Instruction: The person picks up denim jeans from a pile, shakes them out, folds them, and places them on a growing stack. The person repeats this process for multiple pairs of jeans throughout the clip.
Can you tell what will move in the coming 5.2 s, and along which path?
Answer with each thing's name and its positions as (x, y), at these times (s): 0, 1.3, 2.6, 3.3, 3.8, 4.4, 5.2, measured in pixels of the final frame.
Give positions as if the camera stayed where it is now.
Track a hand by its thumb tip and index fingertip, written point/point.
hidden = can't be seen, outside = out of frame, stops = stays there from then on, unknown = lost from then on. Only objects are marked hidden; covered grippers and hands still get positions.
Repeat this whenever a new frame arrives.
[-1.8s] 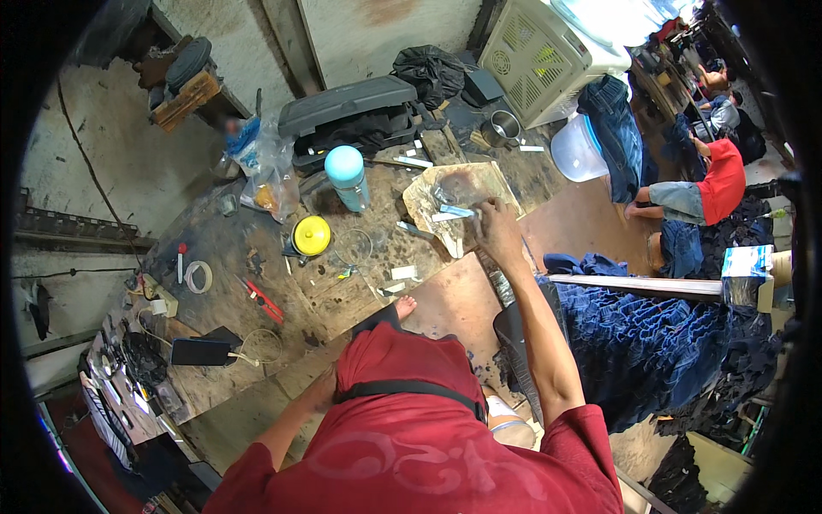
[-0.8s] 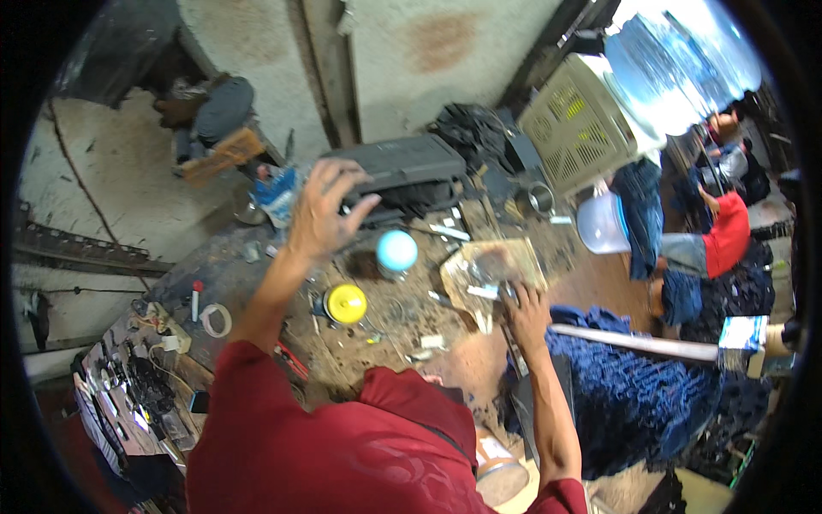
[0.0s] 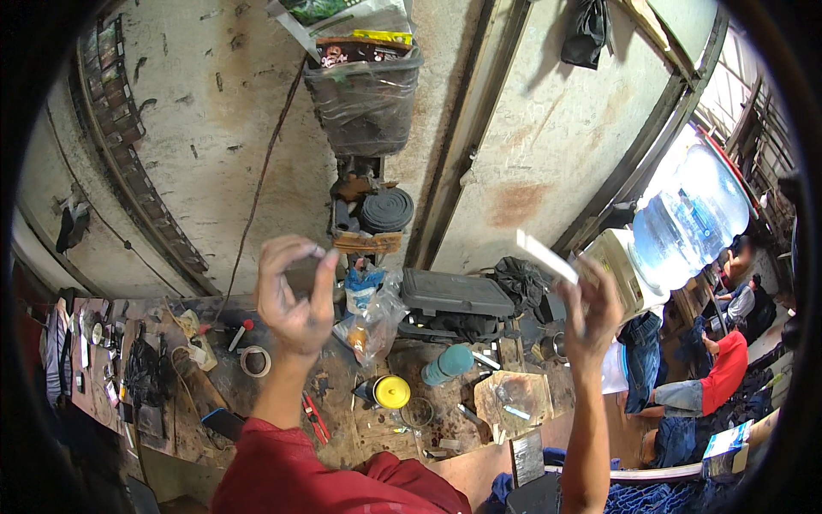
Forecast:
light blue stick: (516, 412) (516, 412) (447, 425) (455, 286) (440, 280) (440, 280) hidden
whitish stick: (485, 360) (485, 360) (485, 360) (485, 360) (479, 359) (481, 318) hidden
dark grey toolbox with lid: (456, 293) (456, 293) (468, 275) (467, 262) (470, 264) (471, 265) (460, 292)
left hand: (331, 259)/(309, 248) (346, 335)/(336, 322) (434, 277)/(442, 259) (436, 261)/(435, 249) (436, 263)/(433, 251) (436, 264)/(433, 251) (425, 320)/(416, 321)
right hand: (570, 283)/(572, 269) (517, 184)/(528, 166) (454, 439)/(454, 430) (473, 289)/(473, 276) (488, 362)/(487, 357) (499, 317)/(498, 314) (461, 488)/(452, 487)

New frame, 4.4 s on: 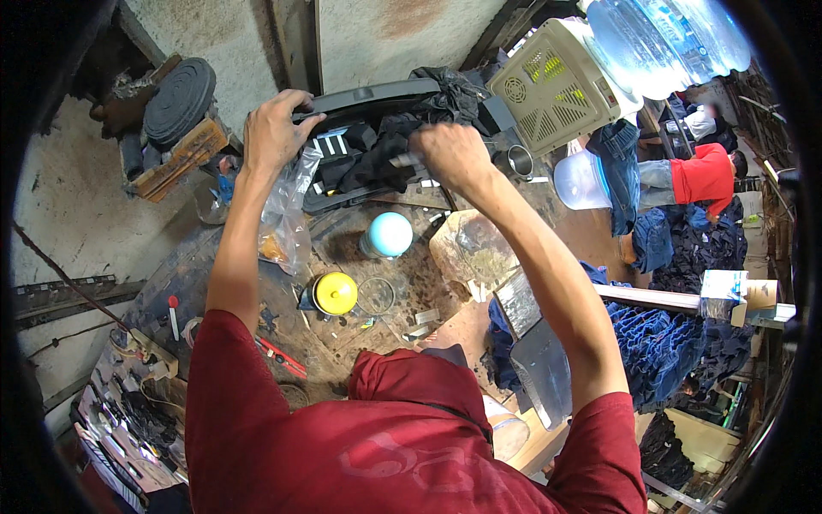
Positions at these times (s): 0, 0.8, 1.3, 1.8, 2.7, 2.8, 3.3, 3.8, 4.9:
dark grey toolbox with lid: (370, 95) (374, 144) stops
left hand: (318, 116)/(307, 101) (317, 214)/(304, 222) (392, 279)/(384, 277) (507, 320)/(503, 312) (473, 410)/(476, 398) (448, 415)/(444, 402) (443, 404)/(442, 397) (474, 436)/(468, 429) (470, 508)/(461, 504)
right hand: (429, 150)/(427, 147) (459, 365)/(450, 364) (452, 390)/(447, 381) (458, 428)/(453, 427) (420, 458)/(421, 455) (425, 465)/(415, 463) (415, 493)/(412, 492) (430, 502)/(425, 499) (544, 476)/(543, 472)

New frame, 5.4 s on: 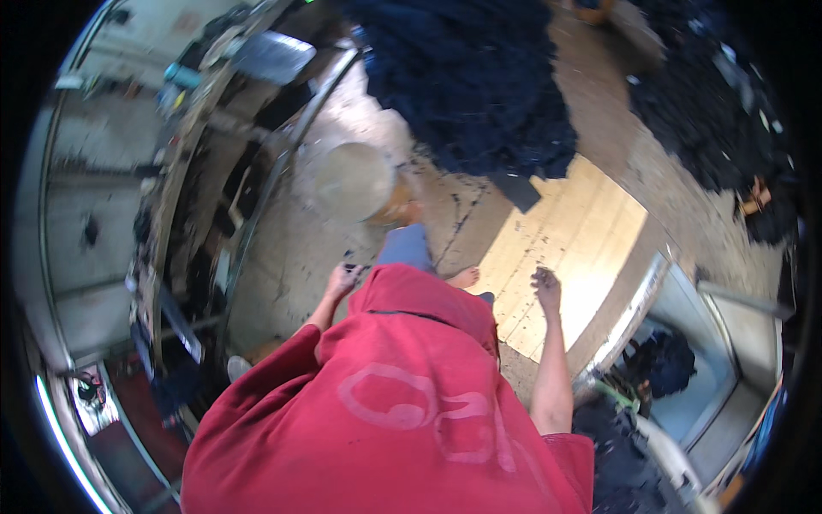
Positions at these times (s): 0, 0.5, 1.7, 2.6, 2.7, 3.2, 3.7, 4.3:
left hand: (361, 266)/(353, 267) (360, 141)/(356, 142) outside outside outside outside outside outside
right hand: (538, 272)/(536, 268) (531, 343)/(529, 345) outside outside/(564, 3) outside (525, 26)/(539, 25) outside (475, 2)/(499, 7)

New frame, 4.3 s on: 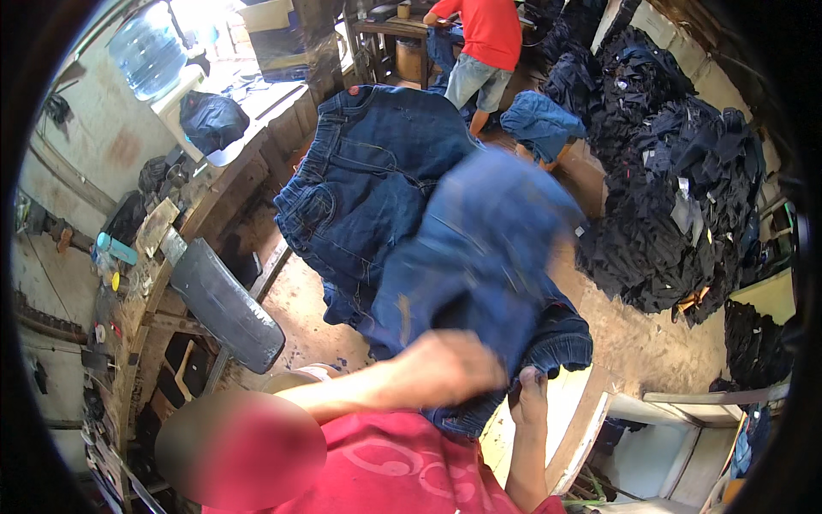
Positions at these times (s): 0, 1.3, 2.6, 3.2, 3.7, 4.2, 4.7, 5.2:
bunch of blue jeans: (539, 347) (600, 439) (483, 441) stops
bunch of blue jeans: hidden (457, 258) (433, 231) (478, 288) (479, 316) (493, 317) (478, 317) (481, 310)
left hand: (473, 381)/(495, 373) (369, 206)/(357, 189) (366, 224)/(342, 204) (313, 225)/(278, 211) (379, 245)/(364, 219) (357, 219)/(329, 194) (306, 193)/(290, 184) (322, 226)/(286, 212)
right hand: (508, 361)/(523, 341) (633, 466)/(639, 457) (451, 280)/(452, 266) (517, 293)/(509, 289) (493, 340)/(509, 327) (487, 318)/(514, 306) (485, 323)/(503, 309) (498, 350)/(521, 329)

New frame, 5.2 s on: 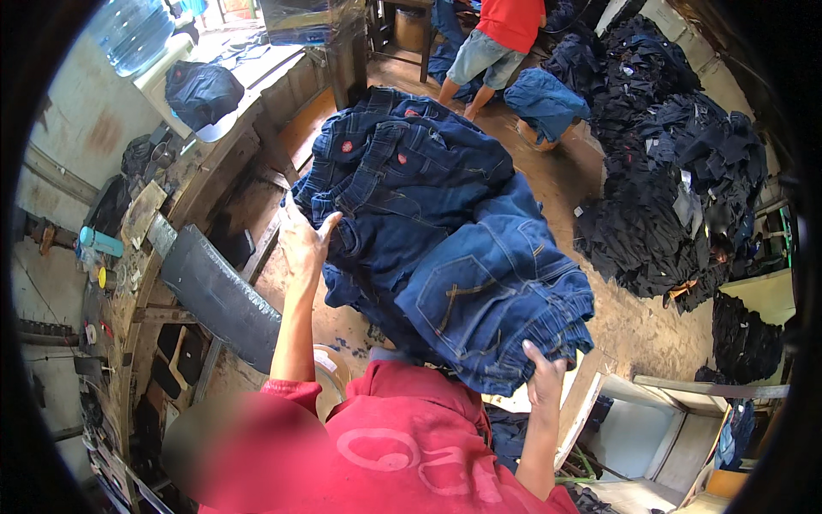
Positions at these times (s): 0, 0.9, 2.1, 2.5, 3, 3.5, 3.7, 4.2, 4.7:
bunch of blue jeans: (495, 296) (590, 387) (510, 435) stops
bunch of blue jeans: hidden (479, 238) (432, 234) (481, 251) (475, 269) (478, 297) (485, 273) (491, 259) (503, 306)
left hand: (335, 211)/(292, 195) (471, 383)/(478, 361) (306, 186)/(263, 188) (409, 266)/(400, 244) (466, 337)/(472, 320) (388, 250)/(383, 235) (416, 267)/(406, 230) (446, 337)/(456, 303) (461, 321)/(468, 304)
right hand: (524, 344)/(545, 322) (639, 424)/(648, 412) (510, 378)/(520, 363) (480, 293)/(493, 276) (522, 311)/(517, 294) (504, 318)/(509, 311) (499, 302)/(517, 298) (494, 308)/(506, 296) (501, 327)/(511, 314)

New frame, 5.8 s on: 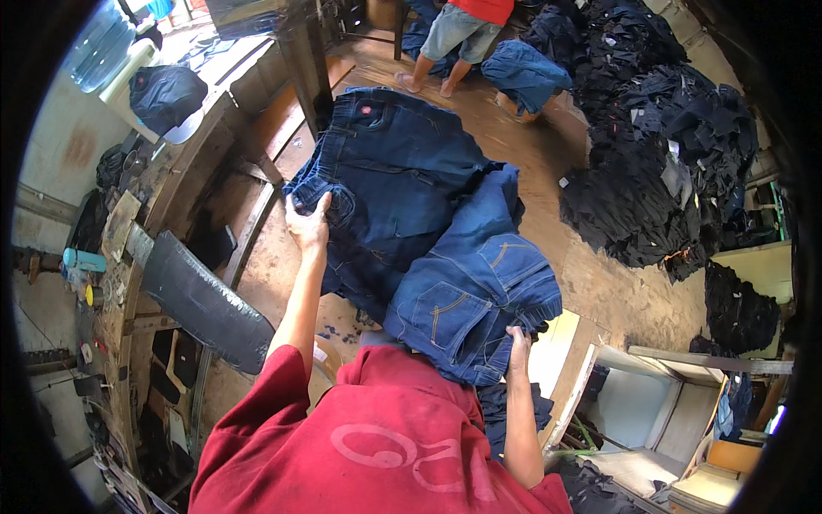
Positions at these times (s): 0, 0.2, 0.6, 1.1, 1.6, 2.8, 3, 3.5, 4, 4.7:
bunch of blue jeans: (469, 293) (470, 295) (465, 305) (472, 306) (459, 303) (468, 284) (465, 282) (494, 299) (606, 426) (529, 430)
left hand: (328, 192)/(288, 194) (377, 228)/(365, 197) (341, 210)/(330, 188) (448, 341)/(466, 317) (400, 284)/(413, 253) (326, 214)/(285, 182) (354, 229)/(343, 220) (548, 342)/(515, 284) (656, 447)/(627, 421) (486, 385)/(478, 373)
right hand: (510, 328)/(508, 326) (519, 316)/(509, 310) (517, 315)/(507, 310) (513, 326)/(503, 317) (493, 327)/(497, 317) (504, 333)/(500, 326) (499, 331)/(501, 326) (539, 353)/(540, 344) (651, 466)/(657, 457) (467, 445)/(467, 432)

